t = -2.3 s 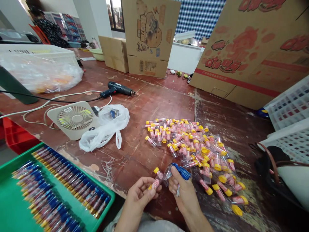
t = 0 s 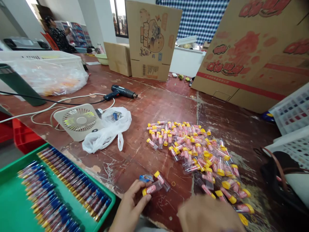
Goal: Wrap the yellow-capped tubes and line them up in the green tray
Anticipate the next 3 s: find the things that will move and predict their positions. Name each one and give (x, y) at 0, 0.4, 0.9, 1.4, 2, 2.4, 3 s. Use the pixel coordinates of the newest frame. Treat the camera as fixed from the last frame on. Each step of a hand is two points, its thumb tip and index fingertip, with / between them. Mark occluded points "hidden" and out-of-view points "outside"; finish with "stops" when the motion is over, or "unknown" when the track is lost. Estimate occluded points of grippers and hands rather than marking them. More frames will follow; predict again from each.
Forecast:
stack of blue wrapper sleeves: hidden (151, 175) (175, 159) (180, 167) (177, 173) (174, 177) (171, 177)
yellow-capped tube: (152, 189) (149, 190) (145, 184) (155, 187) (159, 184) (155, 185) (153, 183)
blue and clear wrapper sleeve: (146, 179) (142, 179) (162, 164) (164, 171) (162, 176) (159, 178) (156, 177)
left hand: (152, 193)/(153, 187) (151, 192)/(154, 184) (146, 189)/(147, 182) (157, 193)/(157, 186) (160, 198)/(158, 180) (154, 188)/(154, 183) (152, 185)/(150, 184)
right hand: (179, 194)/(183, 190) (147, 184)/(150, 185) (165, 158)/(170, 161) (169, 163)/(174, 169) (164, 173)/(160, 170) (161, 177)/(157, 173) (157, 177)/(153, 173)

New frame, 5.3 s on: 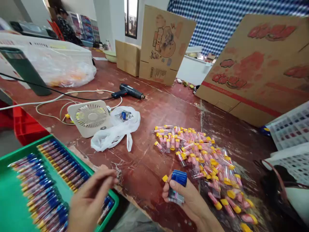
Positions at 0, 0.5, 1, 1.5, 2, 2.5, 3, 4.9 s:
stack of blue wrapper sleeves: (178, 184) (193, 192) (205, 193) (209, 182) (204, 183) (199, 184) (194, 184) hidden
yellow-capped tube: (167, 180) (167, 180) (174, 189) (171, 194) (170, 193) (170, 193) (171, 192) (16, 191)
blue and clear wrapper sleeve: hidden hidden (191, 195) (194, 181) (187, 182) (183, 181) (180, 181) (18, 187)
left hand: (110, 181)/(111, 173) (188, 204)/(183, 207) (177, 186)/(184, 181) (182, 200)/(179, 191) (181, 197)/(179, 190) (179, 200)/(174, 189) (181, 201)/(173, 185) (3, 191)/(2, 189)
right hand: (170, 181)/(168, 180) (183, 192)/(182, 191) (194, 190)/(194, 191) (199, 176)/(202, 184) (192, 178)/(194, 185) (184, 186)/(183, 183) (179, 186)/(175, 179) unknown

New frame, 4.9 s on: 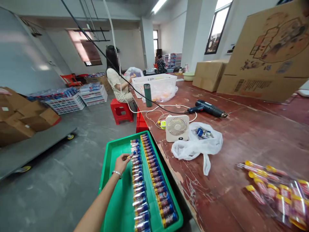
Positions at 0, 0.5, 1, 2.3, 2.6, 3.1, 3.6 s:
yellow-capped tube: (132, 155) (132, 142) hidden hidden hidden hidden hidden
yellow-capped tube: (256, 195) (256, 195) (256, 195) (270, 210) outside outside outside
blue and clear wrapper sleeve: (135, 154) (134, 142) hidden hidden hidden hidden hidden
left hand: (132, 153)/(131, 151) (134, 140)/(132, 138) (161, 161)/(159, 157) (288, 226)/(298, 227) outside outside outside

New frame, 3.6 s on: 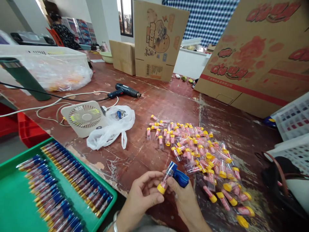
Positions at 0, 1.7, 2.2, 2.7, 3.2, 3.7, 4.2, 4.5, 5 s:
stack of blue wrapper sleeves: (181, 179) hidden hidden (160, 182) (179, 180) (197, 177) (195, 174) (190, 176) (179, 181)
yellow-capped tube: (165, 181) (39, 173) (23, 171) hidden hidden hidden hidden hidden hidden
yellow-capped tube: (161, 142) (161, 142) (161, 142) (161, 142) (161, 142) (161, 142) (161, 185) (161, 191) (159, 190)
blue and clear wrapper sleeve: (169, 172) (38, 168) (24, 168) hidden hidden hidden hidden hidden hidden
blue and clear wrapper sleeve: hidden hidden hidden hidden (167, 180) (181, 174) (181, 174) (174, 177) (165, 174)
left hand: (166, 197)/(164, 177) (30, 178)/(30, 178) (17, 170)/(12, 169) (72, 172)/(72, 167) (168, 187)/(164, 192) (163, 143)/(168, 145) (166, 191)/(166, 183) (166, 198)/(166, 189) (163, 197)/(158, 184)

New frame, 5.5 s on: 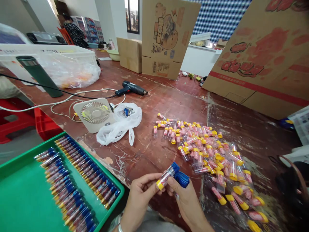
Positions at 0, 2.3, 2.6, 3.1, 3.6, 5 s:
stack of blue wrapper sleeves: (182, 180) (169, 182) (178, 181) (193, 176) (203, 175) (185, 178)
yellow-capped tube: (155, 131) (155, 131) (155, 131) (155, 131) (156, 146) (170, 178)
blue and clear wrapper sleeve: hidden hidden hidden (184, 179) (192, 175) (176, 170)
left hand: (162, 184)/(163, 176) (75, 163)/(74, 159) (166, 193)/(162, 189) (161, 145)/(166, 145) (161, 150)/(162, 145) (175, 194)/(171, 176)
right hand: (169, 178)/(167, 181) (162, 177)/(162, 175) (169, 179)/(170, 177) (186, 174)/(184, 171) (192, 169)/(196, 178) (170, 179)/(169, 172)

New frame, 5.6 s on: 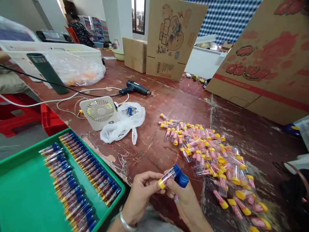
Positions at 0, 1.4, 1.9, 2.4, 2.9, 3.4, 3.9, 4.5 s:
stack of blue wrapper sleeves: (182, 180) hidden hidden (168, 178) (179, 181) (193, 179) (205, 175) (218, 182)
yellow-capped tube: (166, 179) (152, 182) (47, 168) hidden hidden hidden hidden hidden
blue and clear wrapper sleeve: (172, 173) (156, 176) (51, 165) hidden hidden hidden hidden hidden
blue and clear wrapper sleeve: hidden hidden hidden hidden hidden (182, 179) (185, 160) (200, 176)
left hand: (166, 181)/(166, 178) (142, 189)/(142, 182) (40, 165)/(40, 164) (47, 162)/(46, 161) (173, 195)/(168, 195) (184, 182)/(180, 193) (186, 165)/(182, 176) (170, 134)/(173, 135)

